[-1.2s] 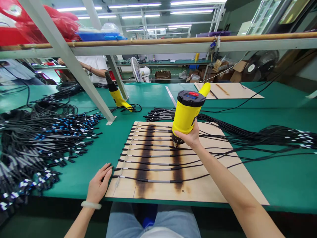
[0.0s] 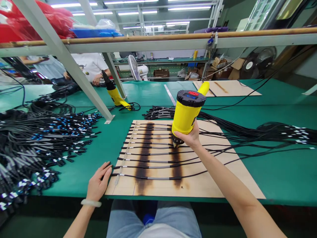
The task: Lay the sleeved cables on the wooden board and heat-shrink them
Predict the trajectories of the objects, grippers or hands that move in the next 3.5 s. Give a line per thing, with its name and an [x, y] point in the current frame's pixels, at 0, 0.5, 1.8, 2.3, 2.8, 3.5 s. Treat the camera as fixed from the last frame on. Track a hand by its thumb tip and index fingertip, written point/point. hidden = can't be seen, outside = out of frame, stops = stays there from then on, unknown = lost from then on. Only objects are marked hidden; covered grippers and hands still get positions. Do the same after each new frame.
yellow and black heat gun: [187, 114] [188, 114] [188, 128] [186, 128] [188, 128] [193, 130]
left hand: [112, 170]/[114, 167] [112, 170]/[113, 167] [112, 170]/[113, 165] [145, 161]/[147, 161] [151, 159]/[153, 159] [151, 167]/[153, 167]
right hand: [174, 133]/[185, 119] [174, 131]/[186, 118] [172, 153]/[181, 134] [171, 153]/[181, 133] [172, 153]/[182, 133] [177, 154]/[187, 134]

